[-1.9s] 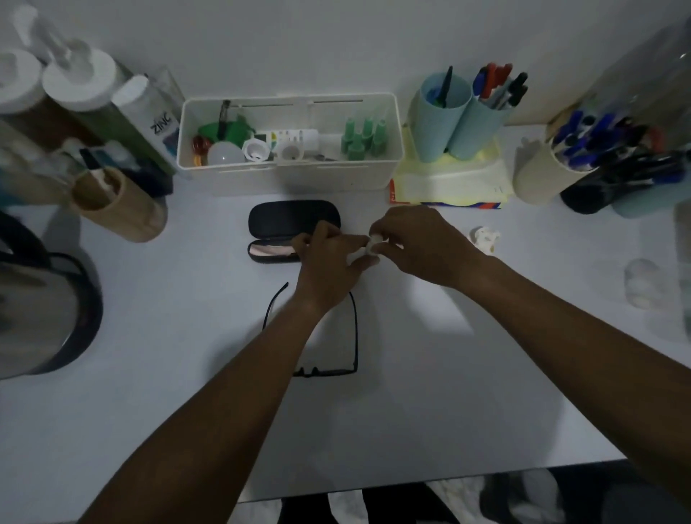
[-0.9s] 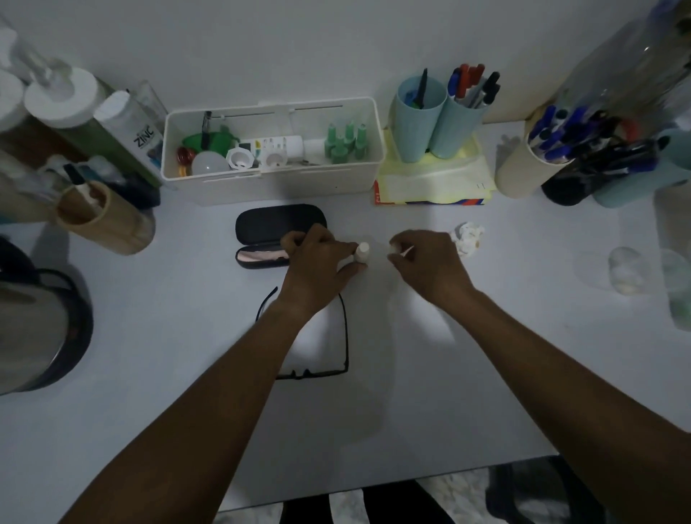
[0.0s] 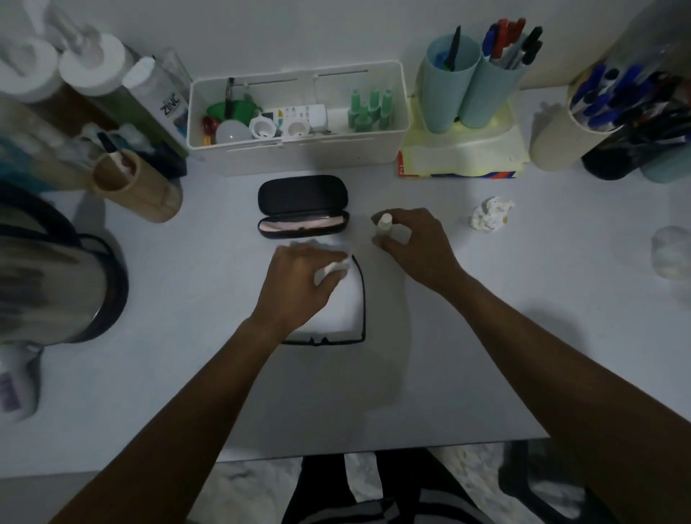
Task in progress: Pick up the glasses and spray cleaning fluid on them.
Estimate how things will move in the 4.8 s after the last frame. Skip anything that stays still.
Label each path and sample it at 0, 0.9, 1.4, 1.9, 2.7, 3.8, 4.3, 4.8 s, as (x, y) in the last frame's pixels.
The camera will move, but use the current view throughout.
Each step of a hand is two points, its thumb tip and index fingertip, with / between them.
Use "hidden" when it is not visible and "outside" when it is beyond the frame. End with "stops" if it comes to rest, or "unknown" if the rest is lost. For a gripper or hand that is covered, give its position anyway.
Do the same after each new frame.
black-framed glasses: (323, 332) (318, 328) (258, 315) (207, 233) (149, 169) hidden hidden hidden
small white spray bottle: (383, 227) (384, 311) (356, 329) (365, 234) hidden hidden hidden hidden
left hand: (343, 270)/(345, 258) (316, 339)/(318, 335) (237, 316)/(253, 317) (131, 268)/(174, 236) unknown
right hand: (375, 237)/(377, 214) (372, 308)/(379, 301) (351, 320)/(330, 306) (346, 160)/(265, 108) unknown

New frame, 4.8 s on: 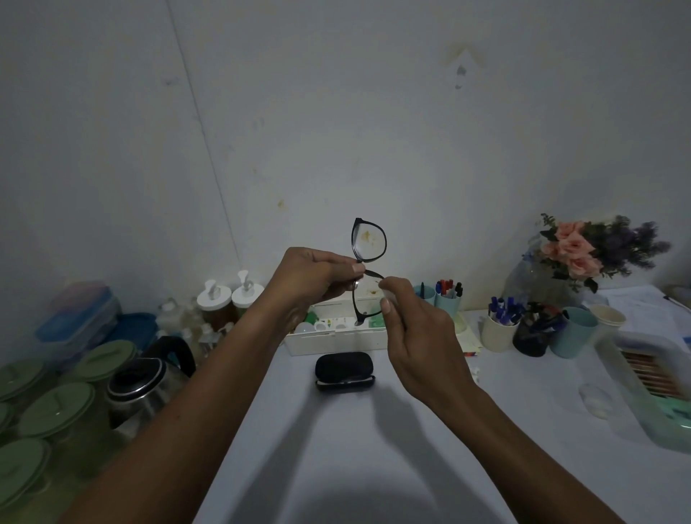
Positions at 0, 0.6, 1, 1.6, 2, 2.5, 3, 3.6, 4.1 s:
black-framed glasses: (367, 268) (363, 269) (357, 265) (363, 283) (353, 276) (336, 268) (349, 266) (353, 266) (361, 271)
small white spray bottle: (389, 297) (388, 298) (414, 296) (409, 252) (388, 277) (388, 285) (374, 291) (390, 269) (385, 251)
left hand: (362, 269)/(360, 267) (359, 270)/(356, 269) (348, 267)/(350, 265) (351, 288)/(357, 281) (345, 288)/(354, 306) (325, 266)/(332, 272) (337, 262)/(343, 266) (340, 263)/(346, 267) (348, 267)/(354, 268)
right hand: (384, 299)/(378, 282) (384, 302)/(378, 281) (405, 292)/(409, 264) (373, 255)/(401, 221) (359, 284)/(368, 256) (378, 292)/(380, 260) (376, 293)/(365, 275) (392, 270)/(383, 250) (388, 252)/(381, 237)

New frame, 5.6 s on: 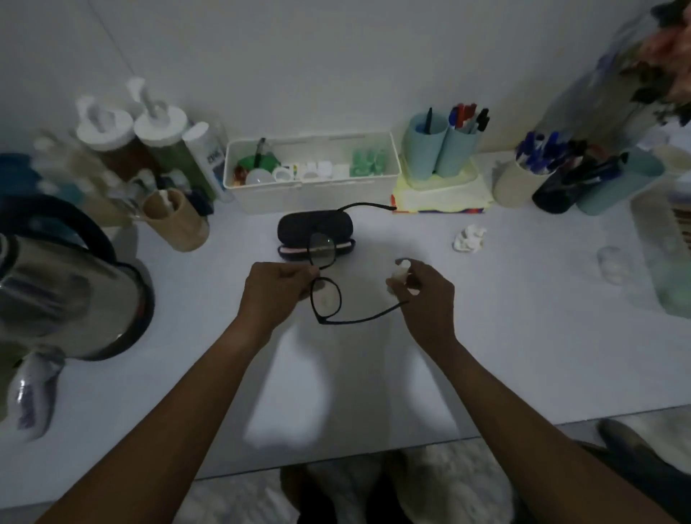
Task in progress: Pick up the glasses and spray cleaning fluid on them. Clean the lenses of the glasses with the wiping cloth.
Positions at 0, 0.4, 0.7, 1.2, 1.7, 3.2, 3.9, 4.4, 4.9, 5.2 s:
black-framed glasses: (324, 273) (326, 290) (323, 287) (317, 277) (312, 277) (304, 290) (304, 280) (297, 264) (279, 271) (261, 253)
small white spray bottle: (402, 273) (397, 270) (382, 277) (382, 277) (359, 273) (399, 272) stops
left hand: (315, 270)/(319, 274) (318, 285)/(323, 290) (316, 283)/(322, 290) (310, 275)/(318, 284) (304, 277)/(310, 282) (303, 282)/(296, 298) (301, 271)/(299, 282) (280, 271)/(284, 258) (276, 269)/(274, 263) (253, 250)/(254, 249)
right hand: (392, 279)/(396, 266) (396, 277)/(401, 265) (398, 297)/(402, 275) (342, 312)/(346, 302) (376, 280)/(372, 273) (357, 331)/(356, 326) (344, 290)/(343, 287) (324, 256)/(323, 263) (314, 218)/(318, 223) (308, 247)/(313, 244)

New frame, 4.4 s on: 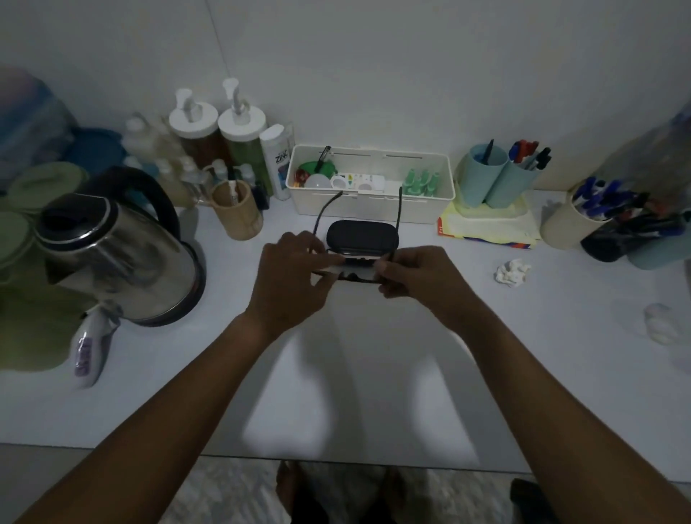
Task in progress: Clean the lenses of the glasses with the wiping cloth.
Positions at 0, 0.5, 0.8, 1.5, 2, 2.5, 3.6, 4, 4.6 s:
black-framed glasses: (352, 268) (332, 272) (317, 252) (310, 245) (339, 259) (402, 278) (410, 225) (404, 216) (406, 227)
pink wiping cloth: (360, 258) (360, 258) (350, 256) (345, 251) (383, 226) (441, 247) (453, 186) (446, 156) (446, 169)
left hand: (336, 272)/(340, 261) (330, 269)/(328, 264) (311, 249)/(311, 248) (308, 241)/(307, 241) (337, 253)/(337, 251) (399, 266)/(405, 261) (404, 214)/(412, 211) (400, 206)/(405, 203) (407, 212)/(416, 211)
right hand: (380, 265)/(376, 271) (371, 228)/(371, 233) (354, 255)/(359, 253) (356, 248)/(357, 249) (403, 196)/(398, 200) (461, 222)/(459, 212) (453, 183)/(492, 129) (446, 178)/(456, 138) (440, 191)/(444, 160)

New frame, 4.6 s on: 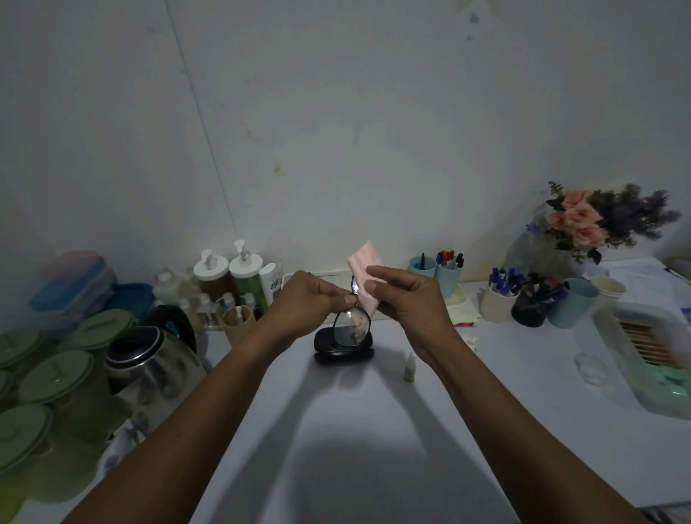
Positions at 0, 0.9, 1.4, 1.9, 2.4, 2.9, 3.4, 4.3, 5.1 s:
black-framed glasses: (354, 308) (344, 310) (351, 306) (349, 303) (349, 304) (336, 283) (339, 258) (346, 258) (351, 263)
pink wiping cloth: (366, 276) (368, 291) (365, 273) (369, 279) (366, 275) (365, 284) (344, 303) (344, 306) (337, 314)
left hand: (353, 300)/(358, 299) (346, 299)/(349, 299) (353, 293)/(361, 293) (348, 298)/(352, 296) (347, 293)/(352, 291) (329, 285)/(332, 284) (333, 274)/(338, 272) (338, 274)/(337, 275) (340, 278)/(341, 280)
right hand: (369, 287)/(368, 272) (368, 296)/(367, 281) (359, 274)/(363, 264) (369, 271)/(370, 262) (365, 284)/(366, 273) (372, 277)/(371, 264) (353, 302)/(355, 279) (351, 292)/(350, 277) (343, 310)/(343, 288)

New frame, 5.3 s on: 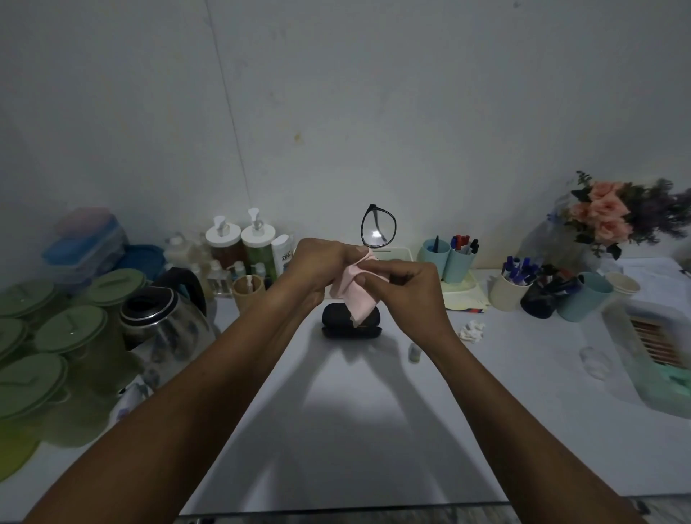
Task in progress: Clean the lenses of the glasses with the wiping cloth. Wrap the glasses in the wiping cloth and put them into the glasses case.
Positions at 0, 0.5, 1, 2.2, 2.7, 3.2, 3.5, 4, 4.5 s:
black-framed glasses: (375, 239) (362, 236) (367, 242) (347, 249) (342, 275) (352, 330) (349, 345) (305, 387) (302, 384)
pink wiping cloth: (357, 287) (370, 272) (366, 281) (376, 271) (379, 284) (382, 335) (382, 351) (362, 382) (352, 388)
left hand: (363, 254)/(362, 256) (359, 254)/(358, 253) (358, 269)/(363, 261) (340, 249)/(341, 252) (337, 272)/(336, 274) (344, 322)/(346, 328) (346, 338)/(346, 336) (299, 392)/(297, 397) (316, 391)/(304, 385)
right hand: (362, 278)/(360, 259) (382, 262)/(381, 248) (376, 269)/(377, 257) (390, 263)/(391, 248) (385, 269)/(390, 246) (392, 316)/(388, 313) (392, 330)/(386, 327) (364, 362)/(363, 356) (357, 369)/(354, 364)

